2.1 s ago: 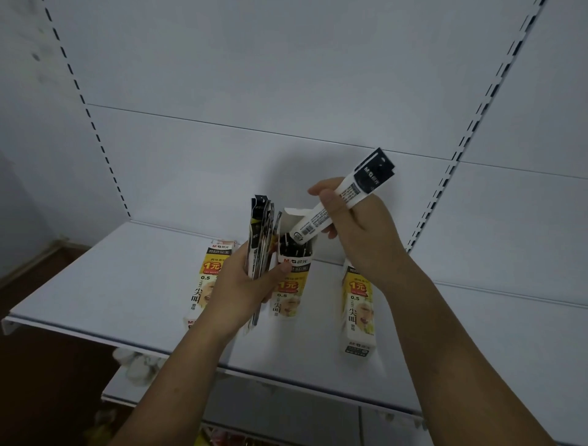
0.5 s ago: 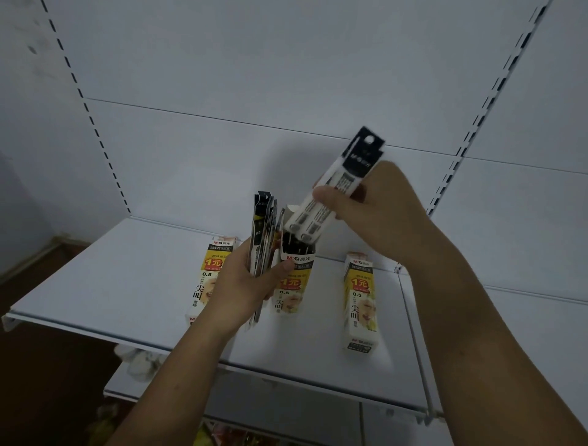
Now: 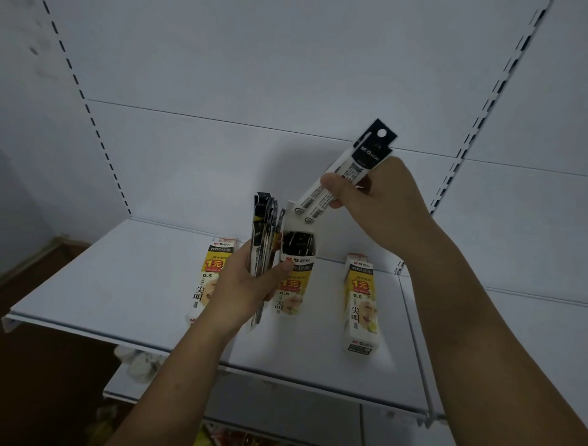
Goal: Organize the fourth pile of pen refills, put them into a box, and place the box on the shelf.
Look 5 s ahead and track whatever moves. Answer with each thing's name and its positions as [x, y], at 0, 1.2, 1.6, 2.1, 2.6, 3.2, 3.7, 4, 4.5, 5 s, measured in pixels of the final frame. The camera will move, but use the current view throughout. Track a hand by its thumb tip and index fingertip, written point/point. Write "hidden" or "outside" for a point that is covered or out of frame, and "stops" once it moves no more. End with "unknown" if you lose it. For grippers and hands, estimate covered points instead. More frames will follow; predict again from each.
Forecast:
pair of packaged pen refills: [345, 173] [318, 186] [312, 204] [313, 205] [307, 213] [316, 200] [344, 185] [354, 179] [328, 196] [328, 206]
left hand: [289, 260]/[287, 257] [291, 260]/[286, 255] [292, 259]/[287, 252] [291, 262]/[288, 253] [290, 260]/[287, 254] [291, 260]/[288, 258] [293, 263]/[289, 252] [296, 271]/[290, 248] [299, 271]/[288, 246] [297, 266]/[286, 240]
right hand: [325, 176]/[326, 187] [299, 194]/[320, 202] [295, 214]/[337, 216] [298, 207]/[329, 223] [297, 217]/[317, 229] [304, 204]/[342, 220] [331, 185]/[332, 193] [341, 179]/[342, 185] [317, 195]/[342, 217] [316, 213]/[327, 228]

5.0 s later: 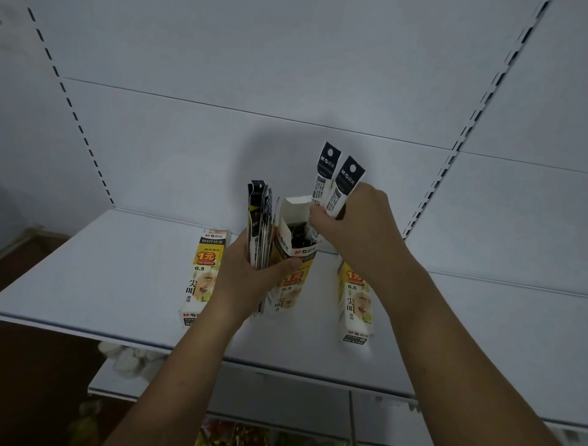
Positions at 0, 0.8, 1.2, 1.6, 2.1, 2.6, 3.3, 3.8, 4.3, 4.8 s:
yellow and white refill box: [293, 264] [291, 262] [293, 262] [295, 263] [293, 264] [293, 264] [294, 265] [299, 266] [314, 273] [301, 287]
bundle of packaged pen refills: [259, 237] [258, 237] [260, 237] [262, 237] [261, 238] [261, 239] [264, 239] [269, 239] [285, 236] [278, 242]
pair of packaged pen refills: [329, 198] [329, 198] [347, 177] [339, 188] [314, 198] [308, 201] [318, 204] [361, 181] [400, 187] [378, 212]
left hand: [296, 259]/[283, 232] [294, 258]/[283, 230] [290, 259]/[285, 238] [290, 255]/[286, 243] [289, 253]/[284, 246] [289, 253]/[282, 251] [291, 254]/[285, 247] [295, 263]/[291, 245] [312, 251]/[307, 245] [296, 243]/[293, 240]
right hand: [315, 205]/[327, 220] [315, 205]/[327, 222] [330, 179]/[331, 184] [324, 192]/[322, 184] [299, 205]/[322, 220] [293, 208]/[312, 225] [299, 212]/[312, 226] [347, 178]/[347, 187] [384, 182]/[389, 181] [364, 210]/[368, 209]

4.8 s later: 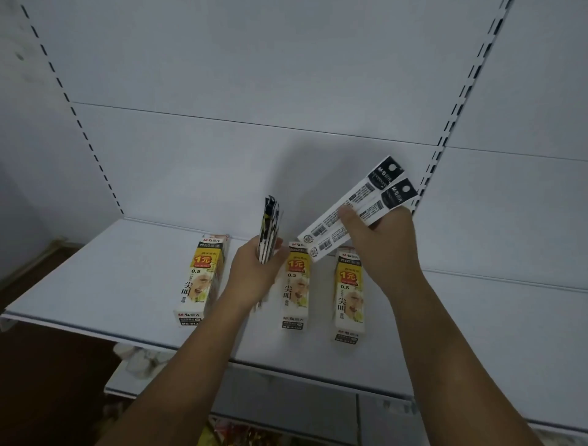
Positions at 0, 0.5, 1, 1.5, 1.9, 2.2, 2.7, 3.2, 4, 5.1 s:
yellow and white refill box: [203, 279] [203, 279] [203, 279] [195, 256] [223, 246] [241, 259] [250, 264] [242, 267] [229, 267] [218, 245]
bundle of packaged pen refills: [268, 244] [150, 239] [163, 263] [159, 242] [180, 233] [202, 244] [216, 250] [212, 251] [191, 244] [187, 242]
pair of packaged pen refills: [356, 210] [247, 239] [227, 270] [232, 252] [278, 218] [305, 188] [294, 177] [262, 230] hidden hidden
left hand: [286, 244]/[283, 242] [182, 244]/[173, 243] [178, 261]/[180, 258] [186, 235]/[190, 238] [213, 242]/[210, 221] [235, 256]/[229, 233] [251, 266]/[244, 240] [245, 264]/[238, 241] [232, 258]/[220, 229] [200, 241]/[215, 231]
right hand: [343, 208]/[344, 207] [243, 225]/[240, 237] [225, 249]/[216, 260] [231, 233]/[212, 243] [281, 199]/[261, 210] [305, 166]/[295, 153] [293, 131]/[280, 177] [247, 193]/[249, 193] [244, 237]/[241, 233] [247, 234]/[239, 225]

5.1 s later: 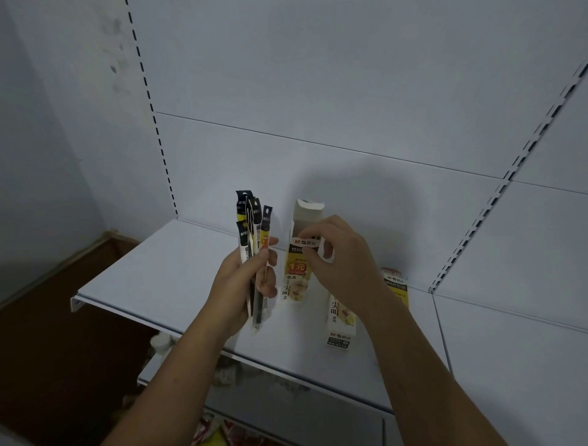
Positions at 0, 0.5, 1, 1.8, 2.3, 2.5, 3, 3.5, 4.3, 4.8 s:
yellow and white refill box: [300, 257] [310, 248] stops
bundle of packaged pen refills: [253, 249] [272, 262] [281, 263] [253, 238] [267, 241] [266, 241] [253, 238] [271, 250] [278, 261] [274, 259]
pair of packaged pen refills: hidden [287, 271] [310, 270] [356, 184] [321, 202] [313, 212] hidden hidden hidden hidden
few packaged pen refills: hidden hidden hidden hidden hidden hidden hidden [287, 256] [306, 270] [309, 269]
left hand: [267, 250]/[277, 242] [285, 258]/[301, 273] [297, 264]/[312, 270] [288, 250]/[277, 228] [297, 256]/[289, 230] [296, 255]/[289, 230] [263, 232]/[273, 237] [277, 238]/[295, 260] [300, 263]/[308, 269] [297, 262]/[304, 256]
right hand: [308, 247]/[302, 238] [296, 243]/[312, 231] [316, 249]/[313, 251] [360, 175]/[362, 179] [317, 197]/[316, 202] [305, 210]/[306, 215] [317, 214]/[315, 217] [297, 241]/[295, 239] [314, 253]/[308, 259] [314, 248]/[309, 248]

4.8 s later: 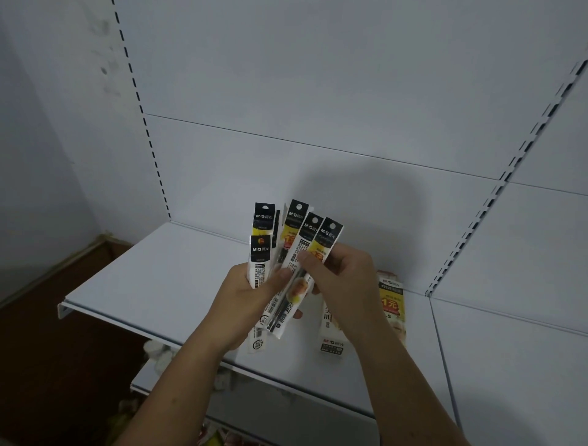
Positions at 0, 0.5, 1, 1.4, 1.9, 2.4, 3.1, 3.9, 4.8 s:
bundle of packaged pen refills: [264, 264] [235, 244] [257, 242] [256, 243] [259, 243] [243, 244] [274, 254] [278, 252] [237, 237]
few packaged pen refills: [300, 274] [355, 200] [314, 186] [319, 185] [306, 207] hidden hidden hidden hidden
few packaged pen refills: hidden hidden hidden hidden hidden hidden [305, 257] [301, 266] [360, 185]
left hand: [287, 267]/[295, 260] [268, 250]/[261, 251] [287, 256]/[278, 230] [288, 257]/[278, 231] [288, 257]/[278, 230] [254, 242]/[268, 242] [294, 254]/[305, 277] [288, 252]/[303, 280] [275, 253]/[265, 240]
right hand: [304, 253]/[299, 253] [365, 187]/[360, 199] [311, 176]/[311, 179] [317, 177]/[316, 176] [296, 210]/[302, 207] [312, 212]/[310, 215] [288, 247]/[289, 252] [287, 249]/[283, 264] [354, 185]/[347, 193]

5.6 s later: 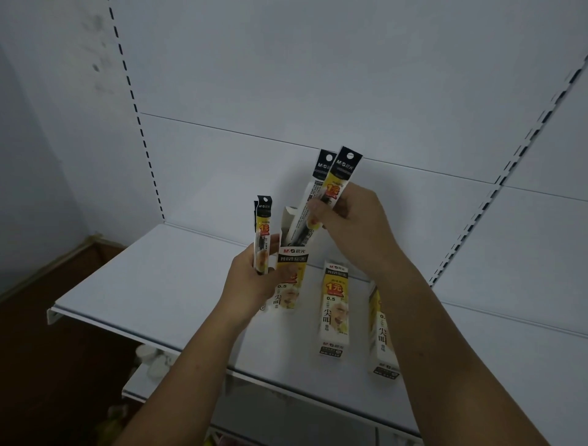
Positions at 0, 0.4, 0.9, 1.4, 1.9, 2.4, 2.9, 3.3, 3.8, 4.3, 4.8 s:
bundle of packaged pen refills: [262, 243] [263, 242] [260, 240] [243, 245] [283, 243] [242, 238] [268, 238] [266, 238] [239, 237] [296, 234] [327, 191]
few packaged pen refills: [320, 199] [305, 210] [294, 237] hidden hidden hidden hidden hidden hidden hidden hidden
pair of packaged pen refills: hidden hidden hidden hidden [307, 258] [368, 188] [303, 210] [294, 226] hidden hidden hidden
left hand: [293, 266]/[288, 245] [291, 267]/[289, 246] [290, 264]/[284, 235] [245, 243]/[270, 244] [290, 250]/[310, 266] [275, 252]/[270, 239] [297, 264]/[291, 235] [293, 264]/[288, 235] [239, 232]/[265, 244] [286, 240]/[299, 262] [268, 267]/[256, 229]
right hand: [315, 200]/[311, 206] [293, 224]/[297, 216] [298, 233]/[294, 223] [305, 225]/[301, 226] [299, 244]/[296, 252] [365, 175]/[358, 188] [291, 215]/[296, 220] [301, 214]/[298, 216] [313, 210]/[308, 220] [303, 222]/[298, 228] [336, 180]/[334, 186]

